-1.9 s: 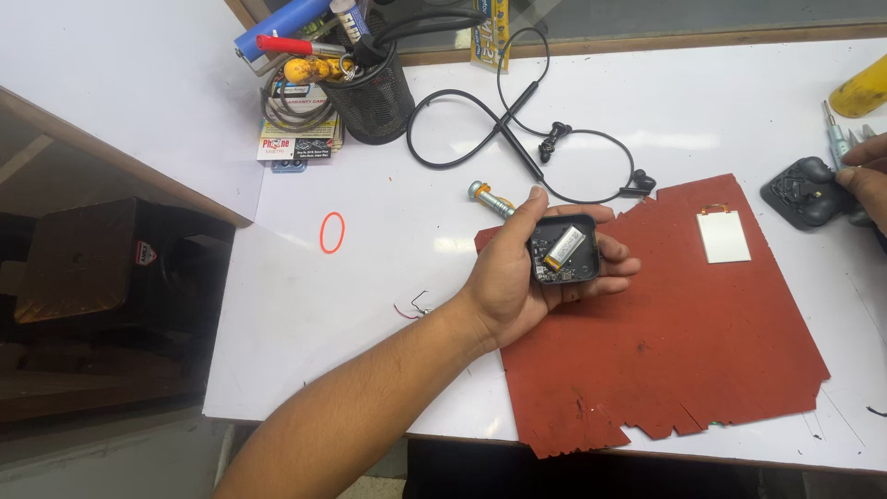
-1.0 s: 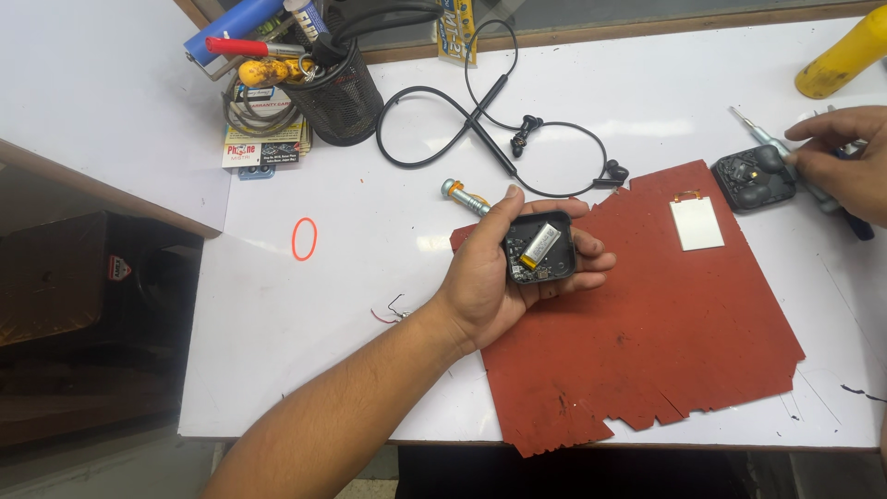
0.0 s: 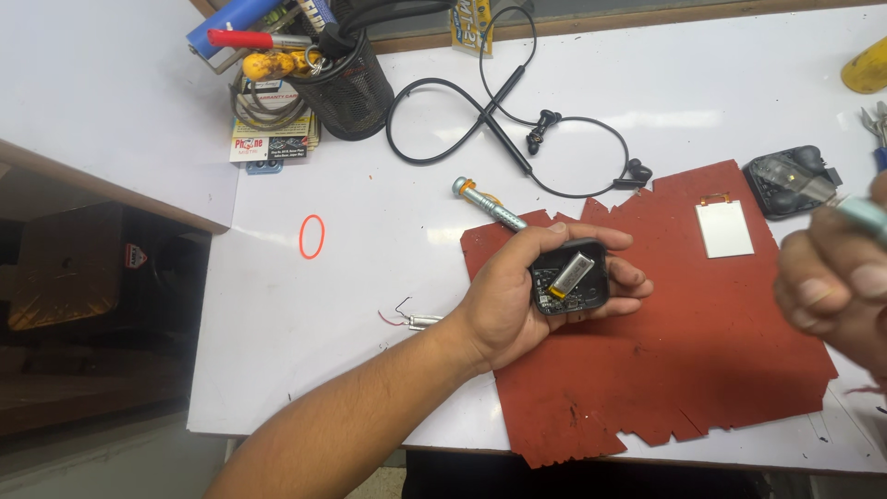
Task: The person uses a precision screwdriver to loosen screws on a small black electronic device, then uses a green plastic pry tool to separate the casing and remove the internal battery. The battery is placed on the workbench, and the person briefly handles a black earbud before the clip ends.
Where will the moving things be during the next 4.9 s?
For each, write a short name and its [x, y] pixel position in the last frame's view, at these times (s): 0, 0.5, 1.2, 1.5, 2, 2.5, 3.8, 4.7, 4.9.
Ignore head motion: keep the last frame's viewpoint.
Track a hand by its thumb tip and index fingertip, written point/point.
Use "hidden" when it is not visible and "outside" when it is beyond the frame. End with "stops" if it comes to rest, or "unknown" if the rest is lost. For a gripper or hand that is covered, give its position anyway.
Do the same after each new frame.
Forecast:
open black earbud case shell with circuit board: [570, 277] [573, 280] [585, 281] [584, 282] [581, 288] [579, 283] [581, 288] [587, 279] [595, 282]
silver battery with yellow tape: [570, 274] [575, 277] [581, 282] [578, 282] [576, 290] [572, 285] [581, 305] [589, 293] [597, 302]
silver-blue precision screwdriver: [856, 212] [745, 308] [720, 362] [734, 305] [735, 284] [722, 344] [746, 268] [654, 322] [650, 328]
left hand: [558, 226]/[623, 241] [560, 231]/[623, 245] [566, 238]/[627, 246] [564, 234]/[632, 241] [565, 241]/[634, 251] [555, 238]/[631, 245] [570, 245]/[640, 257] [580, 235]/[636, 237] [584, 240]/[642, 245]
right hand: outside/[882, 245] [666, 306]/[665, 286] [637, 314]/[638, 306] [641, 305]/[648, 286] [657, 293]/[662, 286] [638, 327]/[635, 314] [680, 295]/[690, 289] [636, 297]/[609, 268] [618, 318]/[625, 285]

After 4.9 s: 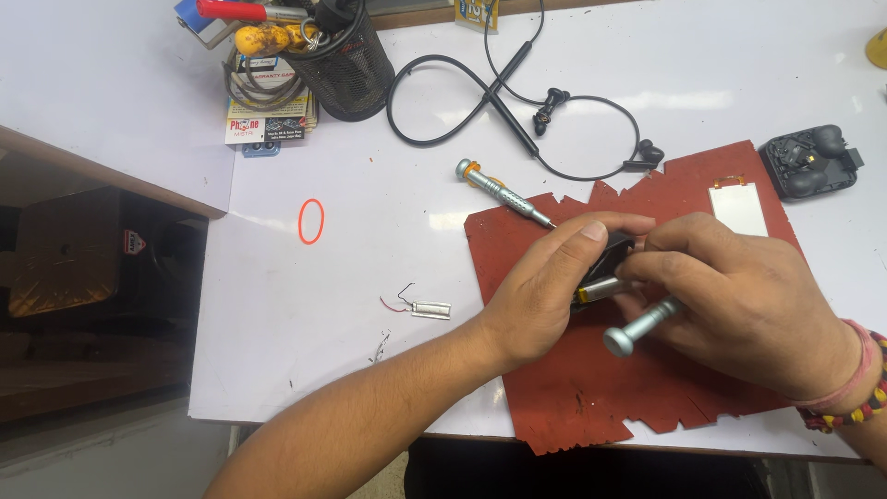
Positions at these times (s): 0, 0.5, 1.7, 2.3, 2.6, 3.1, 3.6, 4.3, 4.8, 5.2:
open black earbud case shell with circuit board: [601, 268] [601, 272] [581, 266] [568, 262] [566, 265] [569, 269] [567, 266] [569, 268] stops
silver battery with yellow tape: [603, 288] [613, 294] [589, 259] [574, 257] [571, 261] [572, 266] [573, 262] [573, 264] [579, 264] [579, 266]
silver-blue precision screwdriver: [657, 315] [700, 307] [797, 221] [720, 316] [717, 316] [720, 319] [724, 321] [720, 299] [734, 310] [727, 321]
left hand: [591, 224]/[650, 229] [591, 222]/[655, 235] [564, 209]/[637, 220] [550, 209]/[617, 225] [548, 213]/[613, 232] [551, 218]/[611, 238] [552, 213]/[613, 236] [554, 216]/[614, 238] [559, 215]/[626, 239] [561, 218]/[621, 247]
right hand: [625, 305]/[632, 271] [633, 320]/[637, 279] [731, 219]/[686, 232] [648, 323]/[653, 314] [641, 324]/[652, 322] [643, 324]/[654, 326] [642, 318]/[664, 314] [646, 305]/[655, 299] [651, 307]/[667, 298] [645, 321]/[667, 323]

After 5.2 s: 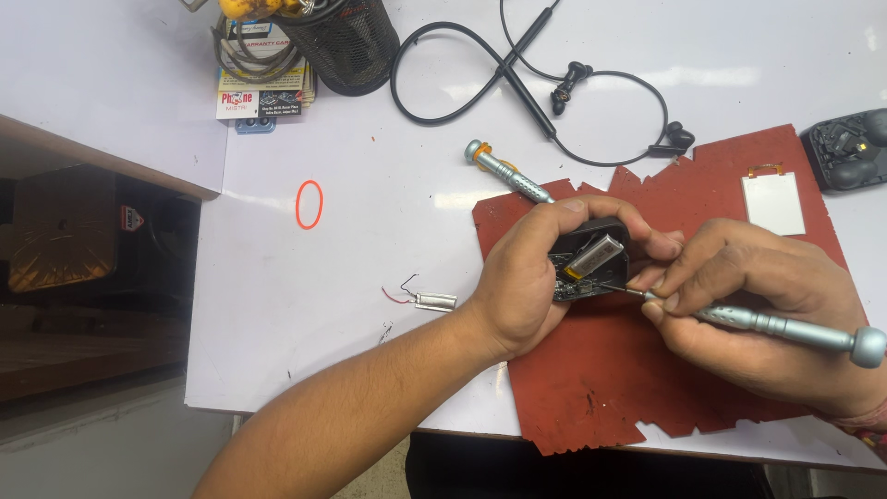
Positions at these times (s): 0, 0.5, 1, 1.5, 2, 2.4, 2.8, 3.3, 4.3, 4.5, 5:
open black earbud case shell with circuit board: [589, 259] [597, 269] [590, 262] [616, 272] [618, 281] [602, 276] [597, 283] [555, 240] [456, 147] [469, 154] [600, 325]
silver battery with yellow tape: [593, 256] [600, 269] [597, 257] [635, 258] [632, 269] [610, 269] [604, 280] [560, 232] [459, 138] [474, 146] [609, 318]
silver-blue precision screwdriver: [748, 319] [748, 292] [765, 298] [680, 350] [666, 353] [718, 344] [813, 315] [712, 218] [716, 198] stops
left hand: [576, 205]/[640, 238] [585, 216]/[655, 248] [579, 205]/[648, 229] [591, 205]/[665, 237] [604, 216]/[674, 254] [593, 212]/[646, 245] [592, 218]/[644, 262] [530, 181]/[589, 192] [389, 79]/[481, 93] [402, 75]/[503, 105] [654, 247]/[655, 330]
right hand: [659, 315]/[684, 318] [669, 303]/[685, 301] [687, 298]/[705, 294] [605, 342]/[609, 269] [598, 345]/[619, 274] [629, 342]/[635, 268] [740, 270]/[698, 249] [681, 230]/[691, 190] [787, 128]/[801, 114] [785, 147]/[796, 137] [744, 169]/[760, 152]

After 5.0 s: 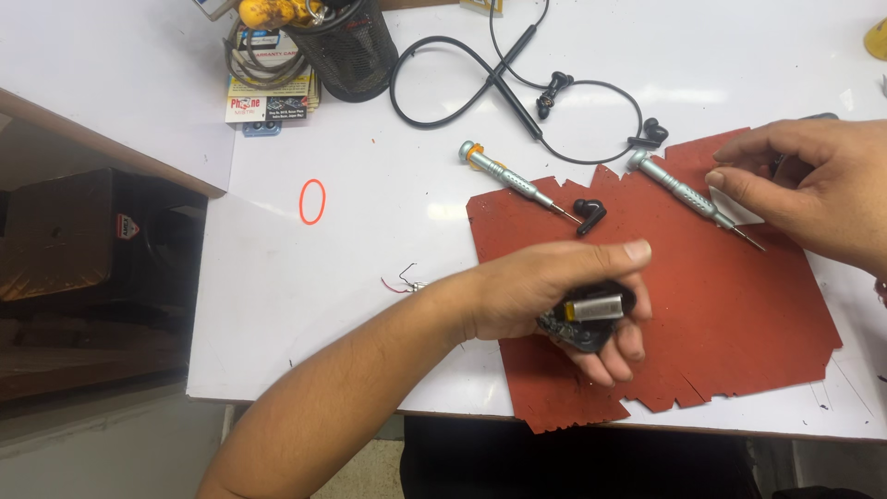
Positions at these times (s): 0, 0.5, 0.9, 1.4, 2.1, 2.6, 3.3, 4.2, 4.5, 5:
open black earbud case shell with circuit board: [586, 315] [578, 295] [527, 226] [462, 170] [571, 266] [623, 202] [387, 83] [437, 69] [436, 70] [463, 90]
silver battery with yellow tape: [595, 308] [587, 288] [535, 219] [468, 163] [583, 265] [628, 207] [393, 88] [440, 71] [441, 74] [469, 91]
wooden drawer with orange lining: hidden hidden hidden hidden hidden hidden hidden [587, 366] [583, 426] [588, 484]
left hand: [634, 238]/[637, 319] [618, 209]/[629, 292] [516, 117]/[578, 211] [390, 61]/[502, 140] [540, 133]/[635, 182] [581, 199]/[627, 139] [340, 62]/[416, 42] [396, 41]/[458, 32] [400, 44]/[461, 36] [430, 49]/[486, 82]
right hand: [715, 173]/[728, 159] [713, 176]/[723, 163] [840, 65]/[855, 57] [832, 85]/[869, 54] [585, 330]/[579, 222] [605, 258]/[648, 152] [799, 103]/[811, 83] [574, 406]/[591, 376] [589, 450]/[587, 428] [592, 491]/[591, 468]

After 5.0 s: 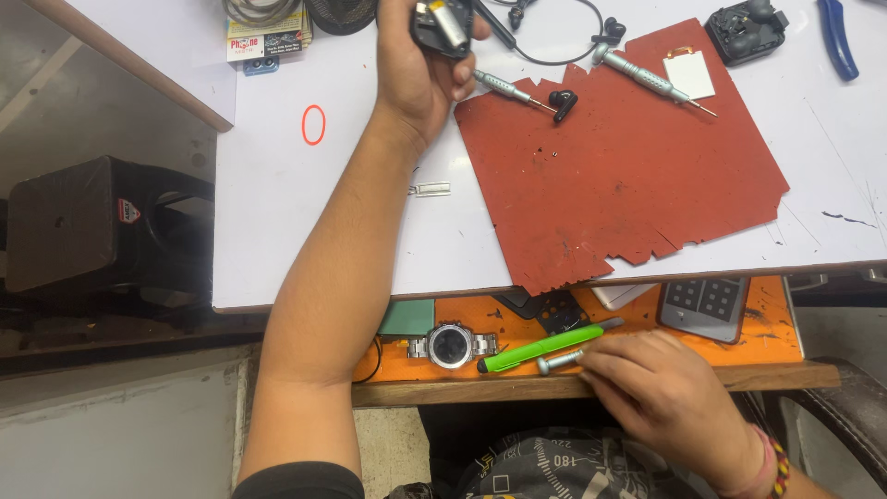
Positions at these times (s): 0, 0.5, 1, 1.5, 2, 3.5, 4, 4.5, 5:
open black earbud case shell with circuit board: [442, 22] [524, 73] [565, 138] [574, 173] [574, 163] [579, 163] [580, 166] [581, 164] [590, 163]
silver battery with yellow tape: [448, 24] [528, 80] [563, 144] [571, 179] [575, 171] [576, 173] [578, 176] [582, 173] [593, 170]
green plastic pry tool with blade: [543, 348] [548, 355] [777, 84] [758, 125] [730, 151] [737, 145] [724, 174] [725, 188] [707, 208]
wooden drawer with orange lining: [589, 377] [547, 298] stops
left hand: outside/[462, 14] [505, 25]/[576, 49] [556, 88]/[617, 136] [560, 118]/[618, 170] [552, 113]/[611, 148] [551, 110]/[612, 147] [549, 113]/[611, 150] [548, 113]/[612, 144] [558, 120]/[619, 134]
right hand: [593, 383]/[590, 362] [584, 363]/[569, 343] [700, 133]/[735, 99] [668, 150]/[680, 131] [643, 159]/[649, 147] [647, 168]/[656, 160] [628, 172]/[640, 151] [635, 178]/[652, 143] [627, 162]/[633, 128]

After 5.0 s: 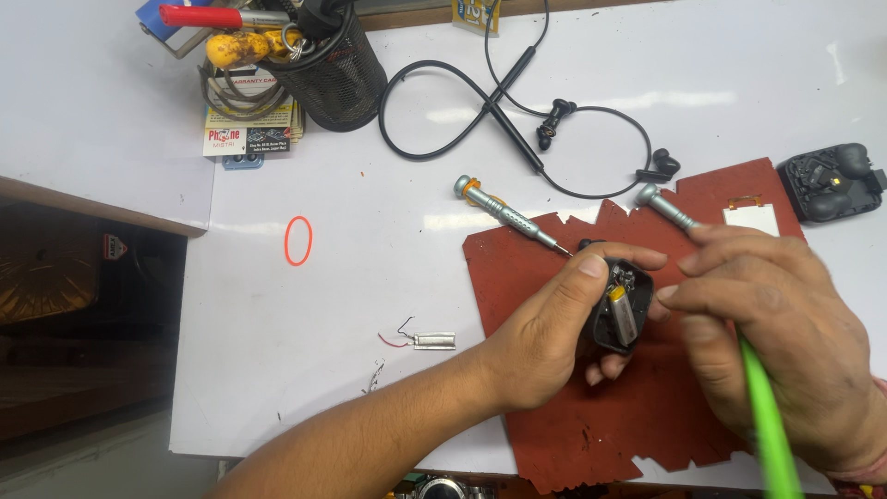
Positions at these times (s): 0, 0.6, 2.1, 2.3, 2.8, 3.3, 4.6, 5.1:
open black earbud case shell with circuit board: [619, 305] [638, 322] [613, 323] [613, 327] [610, 325] [606, 321] [603, 325] [626, 341]
silver battery with yellow tape: [622, 315] hidden [617, 325] [646, 307] [646, 290] [649, 278] [645, 339] [651, 328]
green plastic pry tool with blade: [765, 416] [671, 417] [710, 426] [725, 421] [686, 370] [730, 250] [835, 248] [716, 363]
left hand: [586, 258]/[656, 266] [624, 291]/[660, 308] [592, 254]/[648, 317] [593, 255]/[652, 315] [590, 248]/[651, 320] [583, 236]/[648, 325] [575, 231]/[646, 327] [620, 277]/[646, 310]
right hand: [665, 317]/[676, 286] [628, 351]/[646, 271] [635, 368]/[641, 306] [667, 323]/[664, 287] [654, 316]/[665, 266] [672, 280]/[652, 284] [801, 278]/[737, 284] [629, 355]/[701, 324]

